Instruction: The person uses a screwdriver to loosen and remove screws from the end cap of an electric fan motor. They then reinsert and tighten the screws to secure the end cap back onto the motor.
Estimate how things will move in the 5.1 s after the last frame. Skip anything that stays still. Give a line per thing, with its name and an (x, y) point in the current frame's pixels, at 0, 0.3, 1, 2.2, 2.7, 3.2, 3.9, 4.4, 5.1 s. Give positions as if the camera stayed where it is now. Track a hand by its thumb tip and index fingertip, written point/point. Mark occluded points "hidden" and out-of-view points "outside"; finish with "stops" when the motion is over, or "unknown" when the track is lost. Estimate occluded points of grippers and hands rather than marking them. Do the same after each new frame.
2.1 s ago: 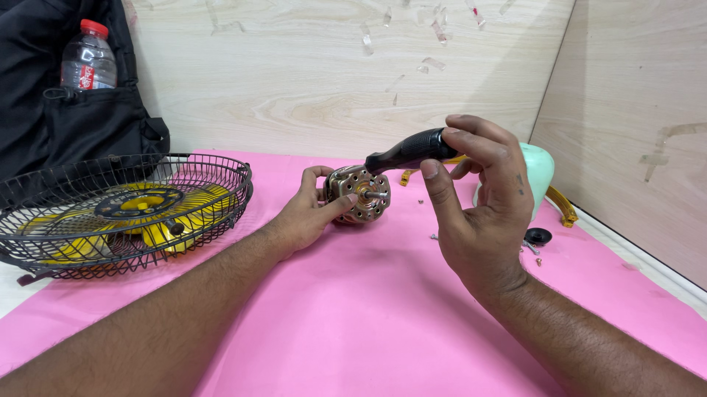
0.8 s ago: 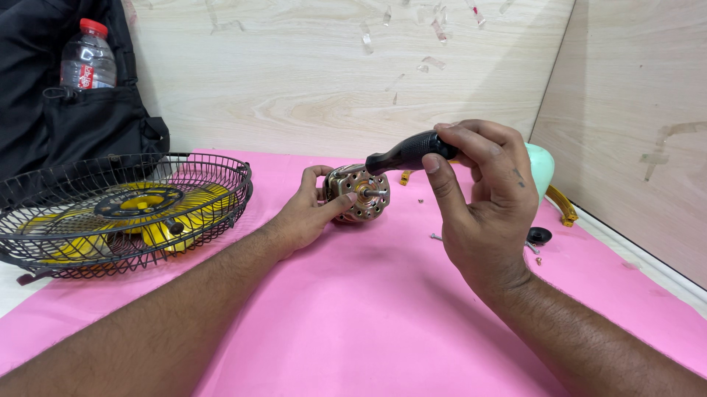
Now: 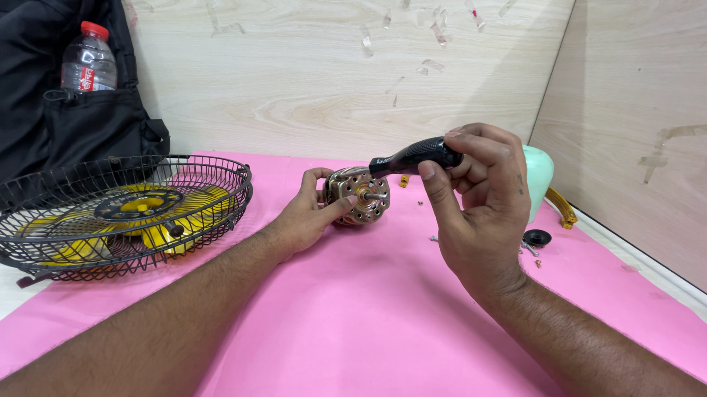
right hand: (426, 168)/(449, 146) (427, 165)/(450, 136) (434, 166)/(457, 130) (442, 164)/(473, 135) (442, 167)/(463, 137) (441, 167)/(467, 124) (440, 162)/(456, 136) (442, 166)/(449, 135) (443, 163)/(442, 128)

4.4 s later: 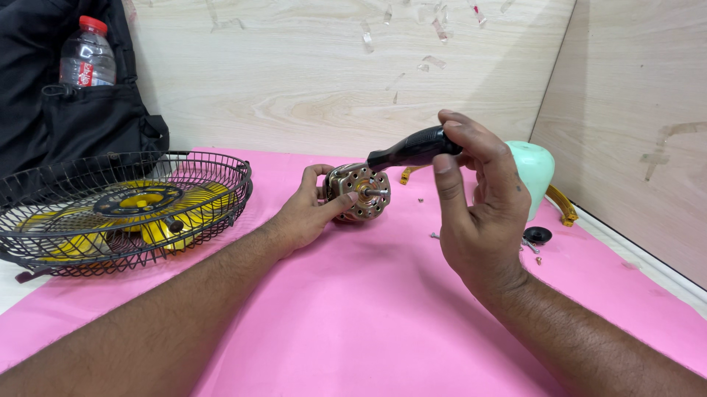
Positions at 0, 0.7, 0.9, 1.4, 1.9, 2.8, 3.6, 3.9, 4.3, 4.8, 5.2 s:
black-handled screwdriver: (401, 152) (400, 152) (402, 156) (402, 162) (408, 160) (391, 183) (392, 190) (387, 189) (381, 185) (387, 185) (388, 189)
metal fan motor: (357, 192) (358, 193) (357, 193) (354, 193) (343, 190) (327, 188) stops
left hand: (352, 195)/(330, 171) (352, 196)/(331, 172) (354, 199)/(331, 172) (352, 199)/(328, 171) (346, 197)/(318, 170) (329, 194)/(303, 166) (329, 196)/(303, 164) (328, 196)/(302, 164) (325, 196)/(300, 162) (323, 191)/(300, 161) (323, 190)/(299, 161)
right hand: (442, 161)/(450, 130) (443, 158)/(443, 123) (431, 169)/(450, 131) (443, 175)/(440, 130) (447, 157)/(450, 124) (408, 191)/(412, 174) (412, 196)/(411, 178) (398, 202)/(410, 171) (391, 200)/(402, 177) (401, 201)/(407, 173) (399, 210)/(407, 177)

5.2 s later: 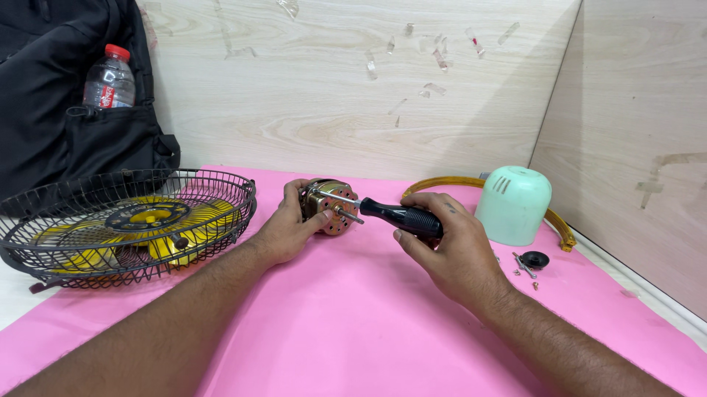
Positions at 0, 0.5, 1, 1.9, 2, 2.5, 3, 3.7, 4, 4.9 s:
right hand: (399, 235)/(408, 204) (405, 219)/(412, 214) (407, 226)/(418, 204) (393, 238)/(406, 202) (397, 225)/(410, 206) (407, 227)/(419, 208) (413, 213)/(415, 201) (424, 204)/(416, 201) (411, 219)/(418, 192) (411, 211)/(423, 188)

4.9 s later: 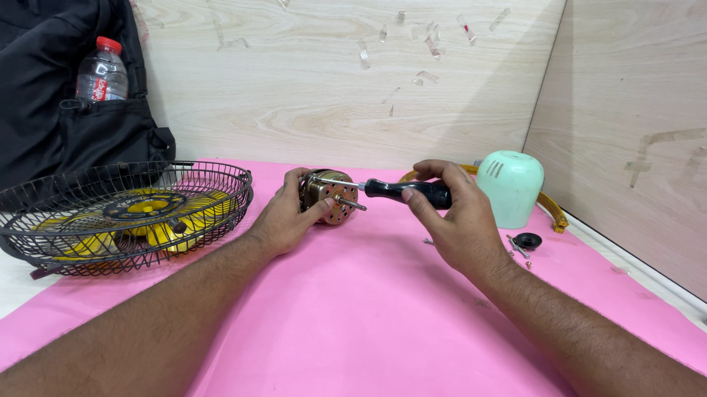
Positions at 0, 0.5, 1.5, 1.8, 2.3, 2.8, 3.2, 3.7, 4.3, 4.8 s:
right hand: (406, 193)/(418, 170) (417, 187)/(413, 191) (416, 189)/(416, 199) (408, 194)/(418, 190) (401, 209)/(408, 189) (410, 204)/(420, 173) (414, 187)/(416, 182) (403, 203)/(411, 188) (399, 209)/(410, 188) (413, 194)/(412, 182)

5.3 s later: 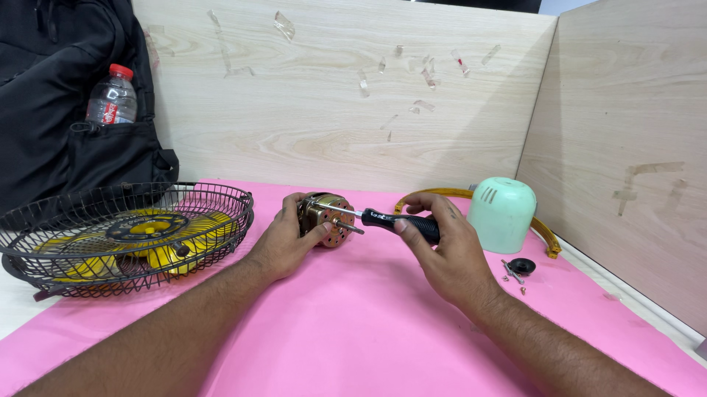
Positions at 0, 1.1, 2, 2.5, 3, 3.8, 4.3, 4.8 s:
right hand: (400, 223)/(409, 204) (400, 232)/(410, 216) (403, 240)/(411, 214) (411, 229)/(412, 210) (405, 243)/(413, 211) (410, 232)/(418, 212) (414, 228)/(413, 215) (404, 238)/(412, 212)

